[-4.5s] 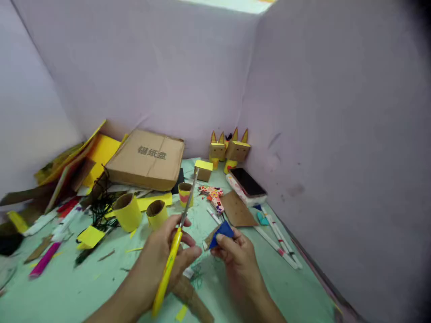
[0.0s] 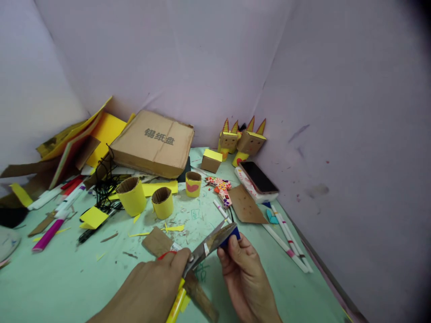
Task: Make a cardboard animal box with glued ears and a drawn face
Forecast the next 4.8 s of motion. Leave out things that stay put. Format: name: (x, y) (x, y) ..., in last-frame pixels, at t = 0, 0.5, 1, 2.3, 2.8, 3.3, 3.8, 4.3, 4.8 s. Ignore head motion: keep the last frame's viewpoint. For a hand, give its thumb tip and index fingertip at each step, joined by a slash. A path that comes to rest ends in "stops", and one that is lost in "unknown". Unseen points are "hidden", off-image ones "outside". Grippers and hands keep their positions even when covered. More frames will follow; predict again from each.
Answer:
scissors with yellow and red handles: hidden hidden hidden (195, 242) (188, 229) (184, 222) (191, 233) (201, 240) (203, 239)
blue triangular cardboard piece: (228, 236) (226, 236) (225, 237) (215, 254) (213, 249) (212, 242) (212, 250) (234, 236) (200, 253)
right hand: (228, 238)/(230, 235) (228, 238)/(230, 236) (226, 239)/(227, 236) (217, 246)/(211, 252) (211, 247)/(209, 239) (213, 257)/(210, 238) (212, 247)/(209, 249) (239, 229)/(235, 230) (203, 251)/(194, 250)

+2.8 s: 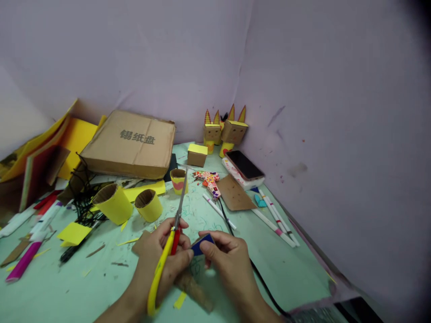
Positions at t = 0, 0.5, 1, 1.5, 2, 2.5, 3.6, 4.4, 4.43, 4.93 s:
scissors with yellow and red handles: (175, 229) (170, 223) (179, 233) (192, 236) stops
blue triangular cardboard piece: (201, 244) (200, 237) (201, 245) (222, 227) (188, 250) (188, 255) stops
left hand: (196, 249)/(184, 228) (193, 243)/(180, 222) (190, 248)/(185, 231) (184, 253)/(190, 248) (189, 238)/(186, 246) (190, 237)/(182, 248) (192, 239)/(186, 247) (189, 234)/(181, 240) (189, 234)/(182, 240) (190, 238)/(185, 244)
right hand: (199, 243)/(197, 235) (200, 253)/(196, 234) (200, 243)/(199, 245) (225, 220)/(223, 221) (191, 248)/(184, 248) (185, 262)/(187, 265) (184, 265)/(189, 266) (198, 242)/(185, 252) (197, 245)/(184, 252) (188, 262)/(186, 256)

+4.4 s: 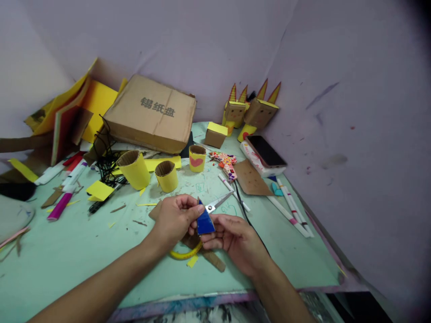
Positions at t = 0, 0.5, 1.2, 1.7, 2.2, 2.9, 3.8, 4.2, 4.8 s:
scissors with yellow and red handles: (209, 209) (209, 209) (209, 209) (209, 209) (207, 210) (192, 204) (200, 211) (199, 206) (206, 223)
blue triangular cardboard piece: (205, 222) (205, 224) (211, 219) (208, 235) (226, 218) (223, 220) (216, 222) (223, 215) (236, 212)
left hand: (207, 207)/(199, 211) (208, 210)/(202, 215) (205, 212)/(203, 214) (209, 220)/(206, 229) (181, 238)/(198, 217) (214, 227)/(199, 207) (216, 229)/(200, 207) (206, 215)/(203, 206) (184, 244)/(203, 210)
right hand: (217, 216)/(202, 221) (206, 230)/(202, 225) (209, 223)/(210, 216) (206, 230)/(209, 225) (226, 213)/(227, 211) (224, 213)/(226, 212) (214, 222)/(216, 219) (222, 215)/(227, 213) (233, 210)/(236, 208)

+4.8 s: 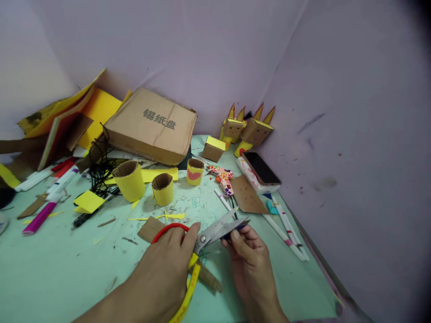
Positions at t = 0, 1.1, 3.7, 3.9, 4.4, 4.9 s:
scissors with yellow and red handles: (201, 241) (199, 245) hidden (180, 236) (192, 237) (165, 224)
blue triangular cardboard piece: (233, 232) (227, 242) (213, 245) (213, 240) (215, 238) (204, 262)
left hand: (176, 266)/(198, 228) (171, 273)/(196, 228) unknown
right hand: (231, 230)/(233, 227) (227, 235)/(227, 229) (214, 238)/(216, 239) (216, 237)/(215, 235) (217, 236)/(217, 233) (199, 259)/(200, 259)

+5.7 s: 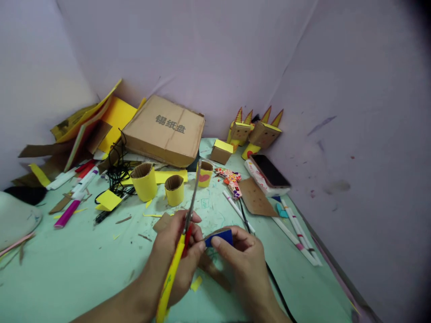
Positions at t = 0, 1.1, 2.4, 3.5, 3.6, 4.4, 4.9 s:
scissors with yellow and red handles: (184, 233) (184, 235) (186, 232) (184, 238) (186, 236) (205, 234) (213, 245)
blue triangular cardboard piece: (220, 237) (219, 234) (211, 258) (209, 258) (210, 255) (251, 222) (256, 218)
left hand: (204, 241)/(200, 224) (206, 240)/(198, 225) (212, 238)/(199, 224) (210, 237)/(199, 229) (210, 235)/(200, 226) (204, 247)/(210, 221) (197, 275)/(211, 228)
right hand: (211, 239)/(214, 241) (223, 232)/(223, 232) (207, 248)/(207, 250) (206, 248)/(205, 254) (208, 243)/(208, 248) (258, 219)/(259, 217) (262, 216)/(260, 213)

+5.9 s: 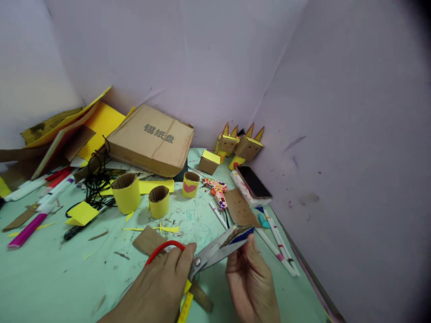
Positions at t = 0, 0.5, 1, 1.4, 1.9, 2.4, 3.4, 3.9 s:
scissors with yellow and red handles: (197, 264) (195, 265) (194, 265) (194, 265) (192, 265) (189, 262) stops
blue triangular cardboard piece: (240, 236) (240, 236) (241, 238) (232, 242) (231, 243) (226, 243) (221, 245) (219, 249)
left hand: (172, 287)/(192, 247) (165, 279)/(190, 248) (167, 285)/(192, 249) (165, 285)/(191, 250) (161, 284)/(188, 251) (161, 282)/(188, 250) (163, 276)/(191, 249) (158, 277)/(188, 253)
right hand: (253, 236)/(249, 230) (248, 235)/(246, 234) (248, 238)/(245, 236) (239, 241)/(239, 238) (237, 242)/(237, 239) (231, 240)/(229, 242) (225, 242)/(217, 248) (224, 242)/(216, 246)

